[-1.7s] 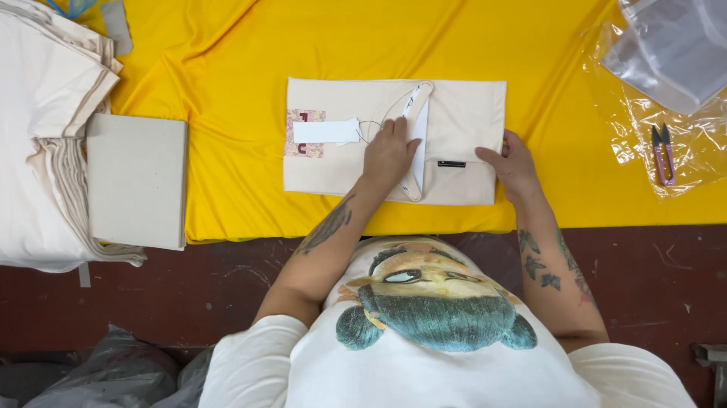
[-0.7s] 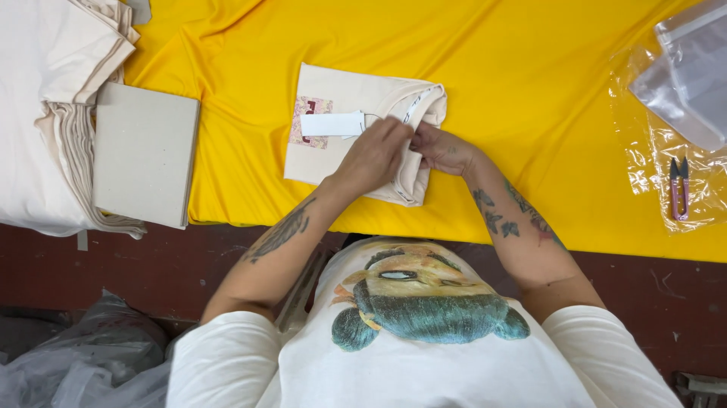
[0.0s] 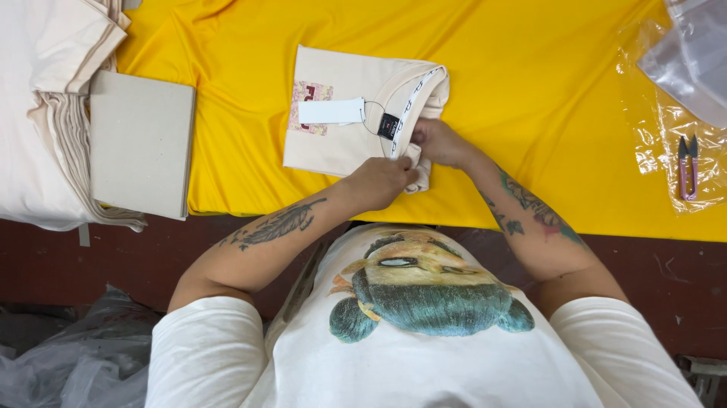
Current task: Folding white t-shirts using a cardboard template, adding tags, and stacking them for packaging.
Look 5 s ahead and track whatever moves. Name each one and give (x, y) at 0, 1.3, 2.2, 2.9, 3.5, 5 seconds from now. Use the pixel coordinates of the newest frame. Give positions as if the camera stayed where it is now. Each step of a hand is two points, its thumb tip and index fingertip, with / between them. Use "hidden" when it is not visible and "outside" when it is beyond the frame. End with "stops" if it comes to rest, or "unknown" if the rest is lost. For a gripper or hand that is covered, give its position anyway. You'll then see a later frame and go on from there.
left hand: (395, 187)/(410, 179) (426, 184)/(431, 179) (437, 107)/(453, 89) (415, 78)/(422, 67) (427, 50)/(429, 49) (408, 185)/(417, 183)
right hand: (400, 156)/(392, 130) (388, 166)/(382, 140) (386, 128)/(390, 109) (393, 119)/(408, 85) (383, 134)/(397, 93) (373, 139)/(376, 97)

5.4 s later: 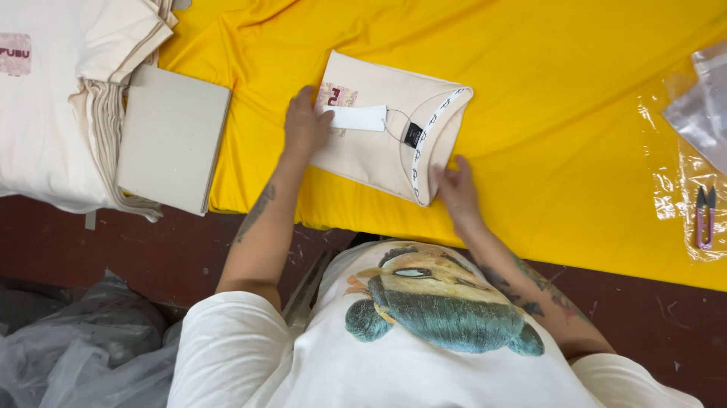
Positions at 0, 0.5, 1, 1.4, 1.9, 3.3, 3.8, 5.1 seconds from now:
cream FUBU t-shirt: (386, 128) (441, 136) (435, 136) (433, 143) (431, 148) (450, 140) (441, 156) outside
left hand: (334, 110)/(320, 91) (363, 193)/(367, 189) (361, 177)/(363, 178) (395, 63)/(390, 57) (380, 48)/(381, 47) (386, 100)/(385, 95) (370, 78)/(388, 89) (164, 91)/(138, 74)
right hand: (435, 168)/(464, 153) (466, 117)/(487, 78) (402, 183)/(413, 145) (399, 185)/(411, 142) (400, 186)/(411, 142) (477, 152)/(493, 141) (471, 151)/(478, 139) (413, 142)/(418, 126)

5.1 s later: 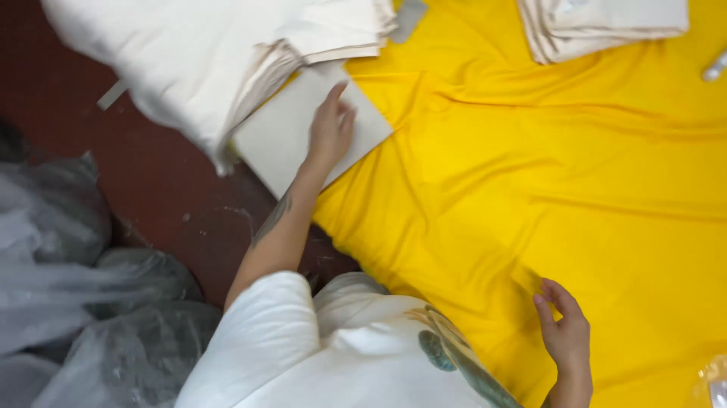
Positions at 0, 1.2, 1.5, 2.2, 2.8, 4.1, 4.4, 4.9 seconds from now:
cream FUBU t-shirt: (187, 40) outside outside outside outside outside outside outside
left hand: (353, 110)/(345, 83) (240, 89)/(244, 86) (273, 49)/(259, 17) (290, 20)/(302, 20) (270, 32)/(275, 18) (263, 13)/outside (263, 17)/(272, 0) (281, 45)/(270, 9)
right hand: (537, 298)/(542, 283) (331, 47)/(330, 39) (320, 10)/(321, 4) (378, 29)/(380, 19) (345, 1)/outside outside outside (332, 12)/(326, 3)

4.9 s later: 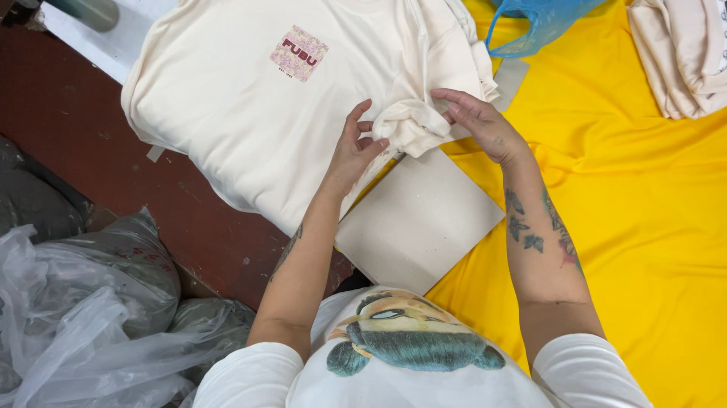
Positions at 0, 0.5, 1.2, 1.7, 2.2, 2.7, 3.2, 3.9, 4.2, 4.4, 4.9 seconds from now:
cream FUBU t-shirt: (278, 91) (282, 96) (291, 86) (248, 65) (255, 73) (263, 73) (262, 73) (250, 76) (256, 74) (252, 70) (234, 62)
left hand: (386, 143)/(368, 103) (411, 156)/(414, 119) outside outside (209, 66)/(217, 56) (219, 77)/(224, 75) (233, 64)/(235, 55) (181, 8)/outside (189, 15)/(197, 7) (192, 20)/(200, 15) (201, 33)/(203, 27)
right hand: (449, 109)/(436, 94) (489, 82)/(497, 78) (417, 63)/(416, 67) (267, 76)/(271, 69) (276, 65)/(297, 48) (311, 79)/(307, 68) (309, 53)/(311, 51) (293, 39)/(304, 27) (303, 39)/(313, 24) (291, 24)/(308, 11) (227, 5)/outside

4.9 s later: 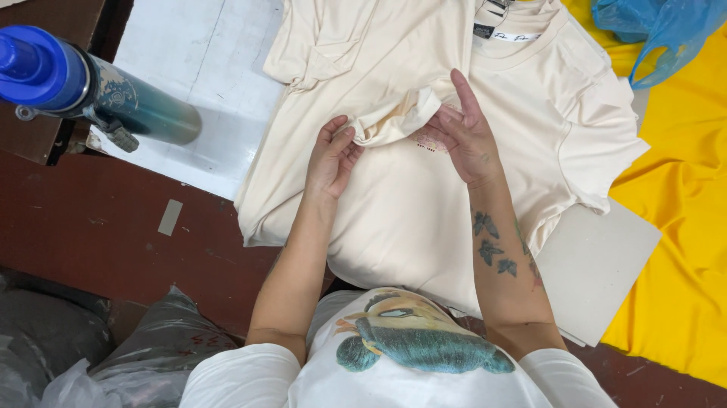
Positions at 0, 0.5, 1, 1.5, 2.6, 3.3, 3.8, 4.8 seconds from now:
cream FUBU t-shirt: (415, 159) (413, 160) (412, 160) (414, 160) (419, 160) (419, 202) (416, 181) (479, 172)
left hand: (351, 130)/(343, 120) (361, 148)/(353, 130) (342, 152)/(340, 142) (347, 166)/(345, 164) (276, 192)/(265, 180) (254, 240)/(258, 228) (275, 143)/(281, 133) (235, 80)/(237, 71)
right hand: (443, 113)/(455, 73) (429, 138)/(443, 93) (436, 156)/(445, 115) (435, 172)/(438, 153) (491, 309)/(505, 308) (491, 333)/(489, 331) (532, 292)/(532, 302) outside/(714, 268)

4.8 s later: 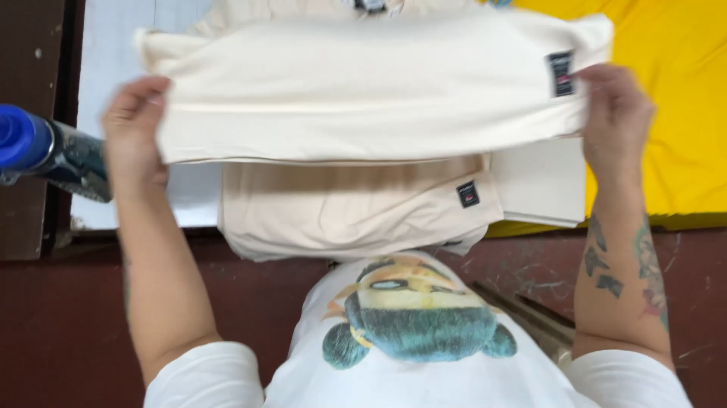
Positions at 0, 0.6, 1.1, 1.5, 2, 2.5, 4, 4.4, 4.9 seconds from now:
cream FUBU t-shirt: (375, 85) (370, 118) (365, 113) (366, 115) (366, 115) (371, 105) outside outside outside
left hand: (164, 100)/(162, 89) (253, 206)/(253, 195) (246, 179)/(241, 184) (228, 199)/(242, 192) (244, 192)/(232, 172) (488, 165)/(504, 141) outside (653, 32)/(622, 38) (679, 167)/(650, 167)
right hand: (601, 84)/(584, 79) (501, 173)/(502, 167) (505, 164)/(496, 164) (496, 178)/(496, 163) (501, 170)/(498, 159) (486, 168)/(500, 153) outside outside outside

